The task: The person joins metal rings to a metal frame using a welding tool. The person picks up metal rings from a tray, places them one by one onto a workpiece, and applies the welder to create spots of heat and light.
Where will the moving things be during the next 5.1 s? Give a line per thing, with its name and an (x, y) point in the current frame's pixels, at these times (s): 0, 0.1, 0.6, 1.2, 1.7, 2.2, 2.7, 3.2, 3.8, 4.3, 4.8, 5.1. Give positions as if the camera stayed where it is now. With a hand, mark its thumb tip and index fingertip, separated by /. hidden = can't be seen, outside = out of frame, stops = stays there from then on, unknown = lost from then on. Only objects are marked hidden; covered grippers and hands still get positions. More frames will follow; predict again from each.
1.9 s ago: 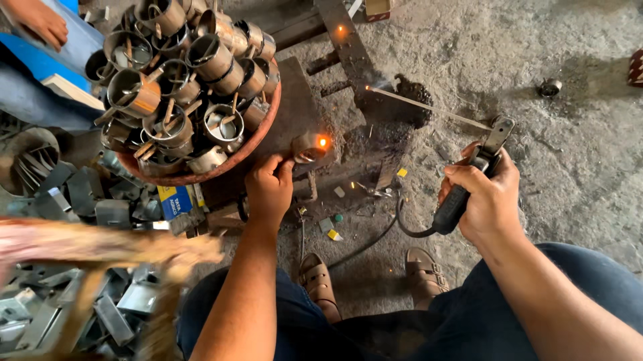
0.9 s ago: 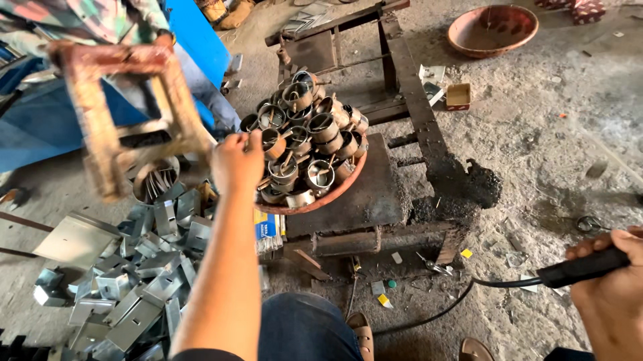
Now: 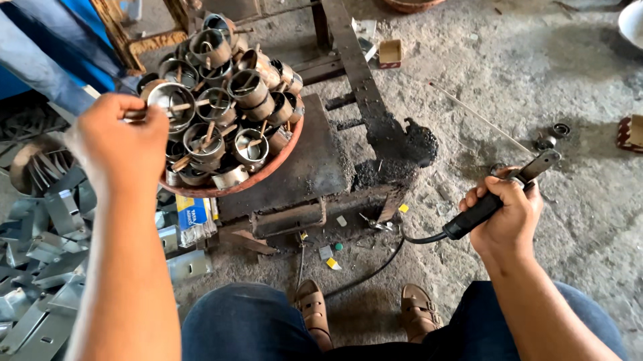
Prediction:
black welding electrode holder with rod: (497, 198) (497, 198) (454, 203) (439, 211) (435, 213) (434, 212) (439, 212) (479, 191) (472, 192) (500, 195) (461, 205) (471, 194)
metal ring with pin: (169, 104) (198, 117) (331, 165) (331, 159) (334, 158) (336, 156) (334, 159) (334, 161) (336, 196) (425, 188) (539, 177) (539, 177)
left hand: (159, 111)/(151, 114) (182, 134)/(174, 134) (320, 177)/(312, 175) (309, 173)/(308, 166) (310, 173)/(310, 162) (311, 173)/(310, 165) (311, 173)/(314, 166) (310, 176)/(309, 167) (329, 178)/(324, 171) (353, 189)/(347, 168) (293, 211)/(290, 205) (286, 203)/(284, 199)
right hand: (493, 182)/(504, 172) (493, 183)/(503, 172) (428, 209)/(450, 195) (415, 229)/(436, 215) (411, 227)/(432, 204) (411, 226)/(433, 205) (415, 219)/(431, 202) (473, 173)/(478, 172) (478, 178)/(490, 174) (510, 177)/(521, 174) (474, 172)/(473, 174) (483, 165)/(480, 172)

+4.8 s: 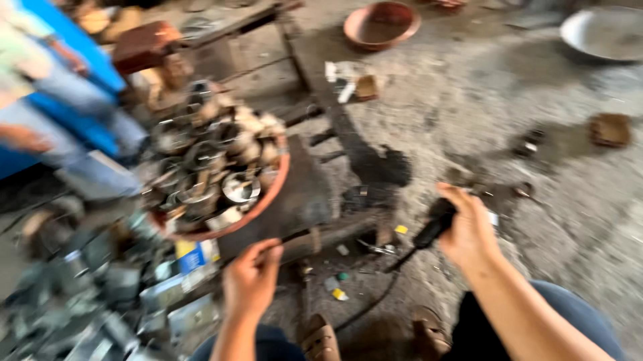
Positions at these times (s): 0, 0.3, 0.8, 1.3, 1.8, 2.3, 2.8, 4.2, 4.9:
black welding electrode holder with rod: (440, 221) (448, 208) (447, 203) (440, 205) (431, 216) (412, 220) (407, 221) (413, 217) (407, 219)
metal ring with pin: (201, 103) (201, 103) (205, 126) (199, 123) (283, 177) (310, 195) stops
left hand: (278, 250)/(274, 244) (269, 243)/(267, 239) (210, 123)/(199, 130) (200, 122)/(186, 123) (267, 193)/(262, 196) (296, 212)/(292, 206) (293, 210)/(293, 201) stops
right hand: (445, 187)/(445, 189) (453, 179)/(453, 186) (448, 175)/(454, 181) (438, 178)/(437, 180) (419, 199)/(429, 187) (390, 236)/(413, 221) (392, 240)/(410, 224) (394, 234)/(414, 220) (389, 239)/(404, 219)

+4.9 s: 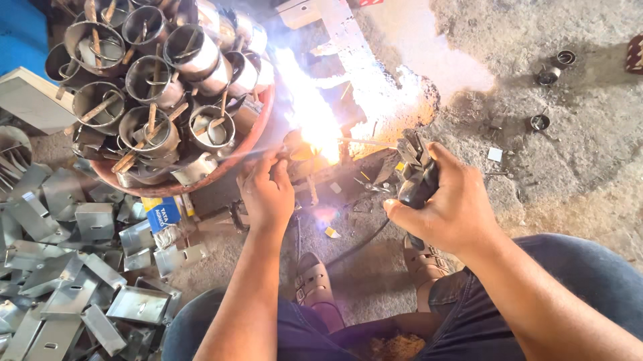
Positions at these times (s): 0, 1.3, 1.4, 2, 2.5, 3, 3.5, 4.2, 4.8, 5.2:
black welding electrode holder with rod: (419, 180) (468, 150) (471, 150) (522, 142) (537, 170) (501, 153) (491, 157) (482, 159) (427, 188) (417, 194)
metal ring with pin: (301, 143) (304, 142) (302, 143) (302, 137) (443, 96) (493, 60) (556, 15) stops
metal ring with pin: (96, 47) (96, 47) (96, 47) (96, 47) (96, 47) (96, 47) (127, 89) (79, 78) (302, 159) (306, 156)
left hand: (284, 164)/(281, 150) (284, 162)/(277, 156) (283, 162)/(276, 159) (288, 154)/(286, 155) (409, 124)/(401, 100) (139, 92)/(138, 99) (131, 82)/(155, 58) (102, 94)/(84, 79) (297, 174)/(285, 167) (296, 168)/(279, 160)
right hand: (394, 204)/(415, 180) (438, 153)/(456, 134) (443, 150)/(460, 130) (498, 136)/(522, 114) (541, 159)/(571, 132) (475, 139)/(504, 133) (467, 144)/(491, 133) (461, 144)/(485, 130) (397, 203)/(426, 182) (395, 217)/(419, 199)

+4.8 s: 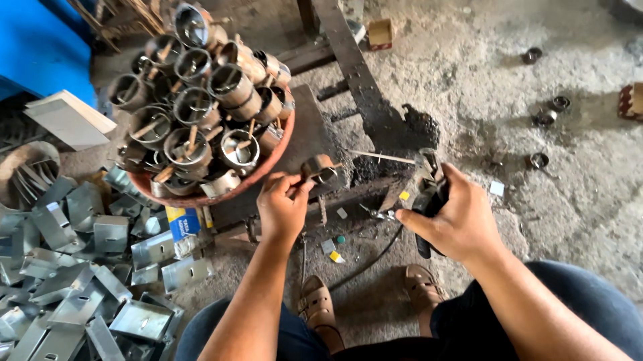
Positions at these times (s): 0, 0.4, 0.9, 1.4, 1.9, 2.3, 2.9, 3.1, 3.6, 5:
black welding electrode holder with rod: (430, 201) (421, 205) (419, 205) (415, 205) (424, 200) (419, 202) (416, 203) (426, 192) (479, 188) (494, 198)
metal ring with pin: (318, 168) (320, 167) (324, 169) (324, 170) (318, 167) (321, 166) (319, 166) (319, 166) (320, 211) outside
metal ring with pin: (195, 25) (195, 25) (195, 25) (195, 25) (195, 25) (195, 25) (195, 25) (195, 25) (195, 25) (196, 43)
left hand: (310, 185)/(299, 179) (310, 180)/(295, 172) (305, 180)/(294, 172) (310, 180)/(299, 173) (306, 181)/(294, 173) (298, 182)/(293, 175) (295, 182)/(293, 175) (295, 181)/(290, 176) (311, 190)/(309, 192) (176, 42)/(169, 33)
right hand: (402, 213)/(429, 195) (400, 226)/(423, 210) (397, 227)/(421, 186) (395, 228)/(415, 204) (400, 220)/(421, 198) (402, 221)/(420, 207) (398, 223)/(418, 193) (402, 212)/(425, 188) (447, 189)/(477, 169) (463, 195)/(487, 172)

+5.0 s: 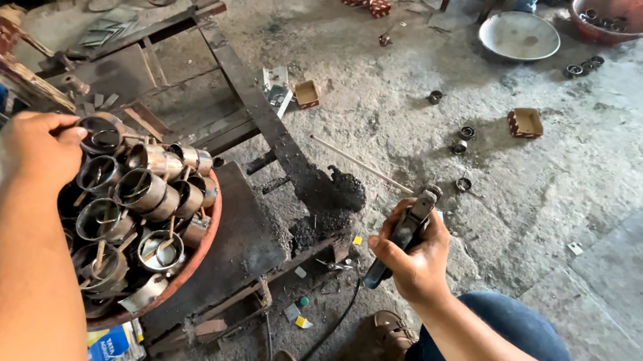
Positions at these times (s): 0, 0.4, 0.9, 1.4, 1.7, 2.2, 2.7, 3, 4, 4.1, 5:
black welding electrode holder with rod: (404, 236) (394, 231) (359, 249) (349, 255) (346, 255) (341, 256) (341, 257) (345, 250) (341, 254) (341, 254) (412, 227)
metal ring with pin: (101, 133) (148, 190) (250, 233) (250, 231) (249, 232) (246, 234) (247, 236) (251, 237) (246, 236) (246, 235) (307, 225)
left hand: (80, 134)/(71, 127) (129, 217)/(117, 210) (245, 245)/(234, 238) (229, 247)/(231, 237) (229, 249)/(231, 238) (230, 251)/(231, 241) (229, 251)/(232, 241) (232, 253)/(232, 239) (230, 251)/(232, 241) (230, 251)/(231, 243) (293, 199)/(287, 202)
right hand: (377, 239)/(394, 212) (366, 238)/(385, 215) (337, 268)/(357, 243) (334, 278)/(349, 254) (331, 279)/(347, 258) (325, 282)/(343, 242) (326, 282)/(340, 252) (328, 277)/(338, 248) (324, 277)/(340, 249) (325, 278)/(341, 249) (391, 226)/(410, 209)

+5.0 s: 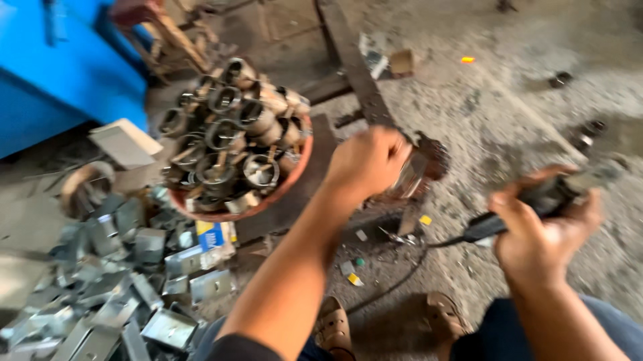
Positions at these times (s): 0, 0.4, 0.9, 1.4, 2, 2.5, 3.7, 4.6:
black welding electrode holder with rod: (532, 201) (529, 205) (512, 199) (494, 203) (447, 217) (428, 224) (429, 223) (432, 219)
metal ring with pin: (410, 175) (426, 92) stops
metal ring with pin: (226, 137) (227, 150) (229, 161) (247, 171) (331, 189) (339, 184) stops
left hand: (400, 149)/(392, 151) (255, 116)/(254, 117) (235, 157)/(231, 162) (248, 200)/(255, 207) (317, 203)/(312, 208) (316, 198)/(313, 185) stops
right hand: (506, 194)/(536, 181) (509, 193)/(537, 184) (485, 195)/(509, 189) (467, 198)/(493, 182) (422, 228)/(449, 215) (407, 243)/(427, 228) (412, 241)/(427, 224) (413, 233)/(429, 220)

